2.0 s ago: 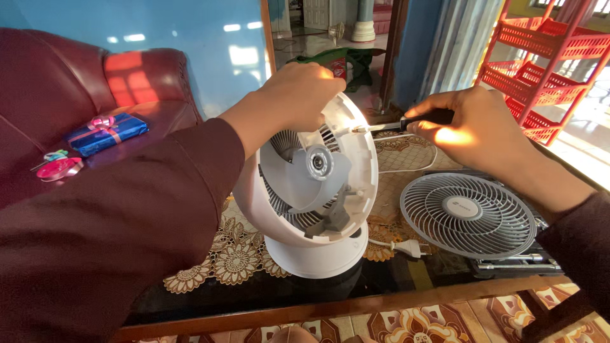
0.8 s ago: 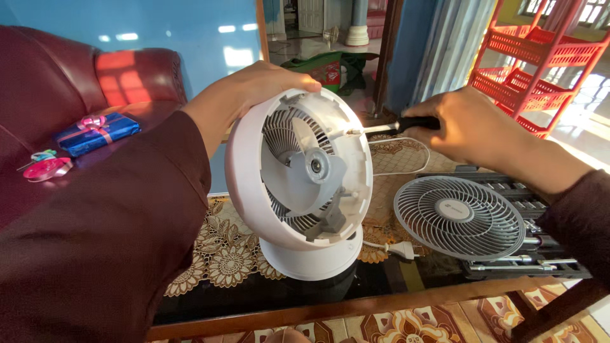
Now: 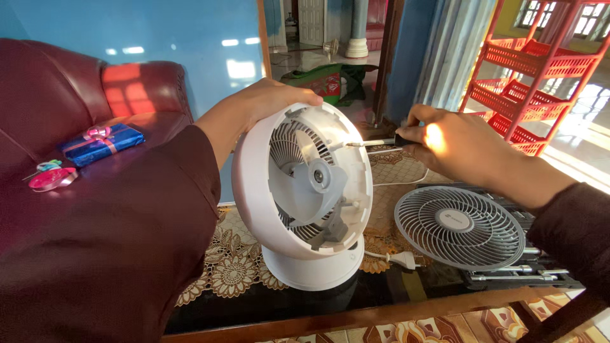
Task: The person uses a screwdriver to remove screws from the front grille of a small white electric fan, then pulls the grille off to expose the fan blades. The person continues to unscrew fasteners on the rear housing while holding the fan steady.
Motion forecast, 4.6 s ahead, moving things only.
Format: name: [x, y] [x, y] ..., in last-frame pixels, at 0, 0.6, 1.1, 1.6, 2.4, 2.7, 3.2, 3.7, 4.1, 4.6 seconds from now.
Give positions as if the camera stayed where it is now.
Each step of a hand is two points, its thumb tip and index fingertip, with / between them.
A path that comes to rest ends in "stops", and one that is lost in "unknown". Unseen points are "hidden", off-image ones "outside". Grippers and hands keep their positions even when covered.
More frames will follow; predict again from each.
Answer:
right hand: [411, 153]/[402, 135] [414, 161]/[408, 138] [408, 153]/[405, 127] [412, 151]/[403, 120] [408, 151]/[402, 123] [410, 154]/[412, 135] [397, 148]/[406, 131] [403, 153]/[399, 132] [405, 157]/[395, 133] [407, 150]/[408, 131]

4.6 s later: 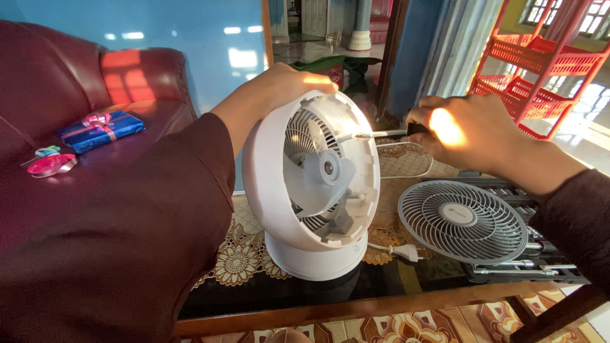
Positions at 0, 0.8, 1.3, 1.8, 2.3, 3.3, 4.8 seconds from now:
right hand: [416, 143]/[417, 125] [414, 142]/[413, 117] [415, 141]/[415, 96] [418, 146]/[405, 119] [414, 148]/[408, 127] [416, 151]/[410, 132] [412, 138]/[404, 123]

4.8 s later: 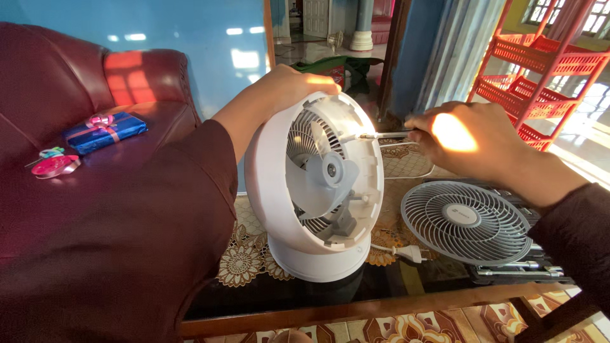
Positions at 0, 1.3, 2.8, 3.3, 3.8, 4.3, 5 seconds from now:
right hand: [414, 138]/[406, 123] [420, 145]/[423, 125] [415, 139]/[417, 121] [415, 150]/[438, 146] [424, 148]/[442, 137] [418, 151]/[449, 142] [393, 149]/[411, 152]

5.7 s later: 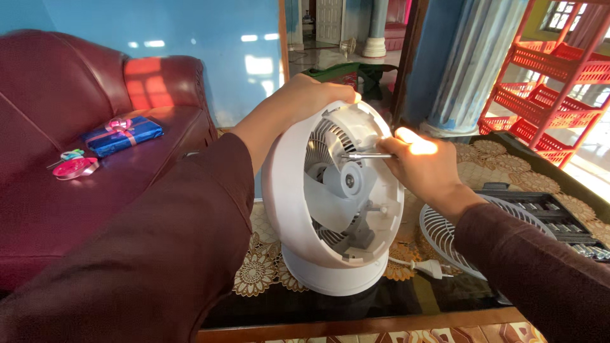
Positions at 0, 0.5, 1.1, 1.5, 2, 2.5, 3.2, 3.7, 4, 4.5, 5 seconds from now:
black-handled screwdriver: [391, 156] [392, 153] [388, 154] [389, 153] [387, 154] [389, 155] [392, 162] [388, 156] [396, 157] [459, 202] [425, 211]
right hand: [383, 154]/[382, 145] [386, 156]/[380, 140] [385, 161]/[388, 146] [385, 160]/[382, 144] [387, 161]/[390, 144] [387, 163]/[385, 146] [386, 168]/[384, 143] [384, 161]/[387, 148] [386, 163]/[393, 149] [433, 193]/[437, 202] [408, 219]/[419, 215]

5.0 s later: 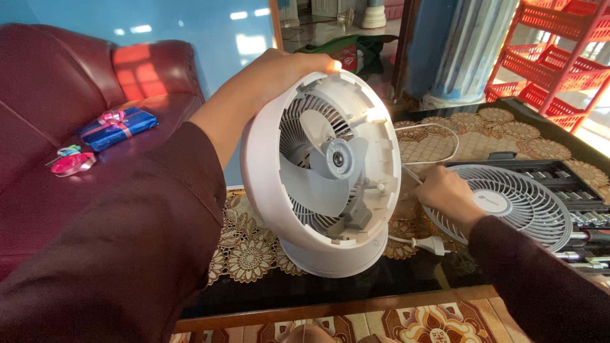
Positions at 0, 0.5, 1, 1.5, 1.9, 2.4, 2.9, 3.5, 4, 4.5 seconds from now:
black-handled screwdriver: [425, 187] [419, 192] [450, 149] [435, 125] [413, 118] [412, 86] [391, 48] [373, 46] [379, 54] [386, 51]
left hand: [330, 69]/[320, 83] [329, 71]/[319, 86] [329, 67]/[319, 87] [328, 54]/[322, 88] [324, 39]/[324, 81] [315, 71]/[306, 83] [299, 67]/[303, 76] [303, 65]/[305, 82] [302, 64]/[302, 75] [302, 64]/[303, 78]
right hand: [407, 196]/[419, 191] [410, 201]/[425, 197] [441, 147]/[443, 152] [451, 134]/[455, 120] [426, 118]/[431, 114] [428, 86]/[423, 84] [401, 36]/[418, 37] [381, 31]/[399, 36] [388, 37]/[406, 38] [401, 32]/[419, 45]

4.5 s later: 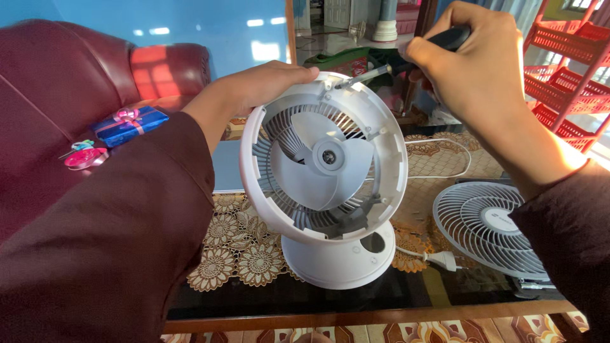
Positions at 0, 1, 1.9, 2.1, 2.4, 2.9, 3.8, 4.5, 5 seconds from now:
black-handled screwdriver: [398, 63] [388, 62] [383, 54] [381, 58] [382, 63] [385, 62] [383, 58] stops
right hand: [414, 45]/[431, 58] [399, 46]/[416, 54] [387, 47]/[432, 54] [391, 63]/[406, 50] [406, 70]/[400, 37] [400, 67]/[422, 50] [391, 73]/[402, 48] [395, 68]/[409, 47] [396, 72]/[409, 45]

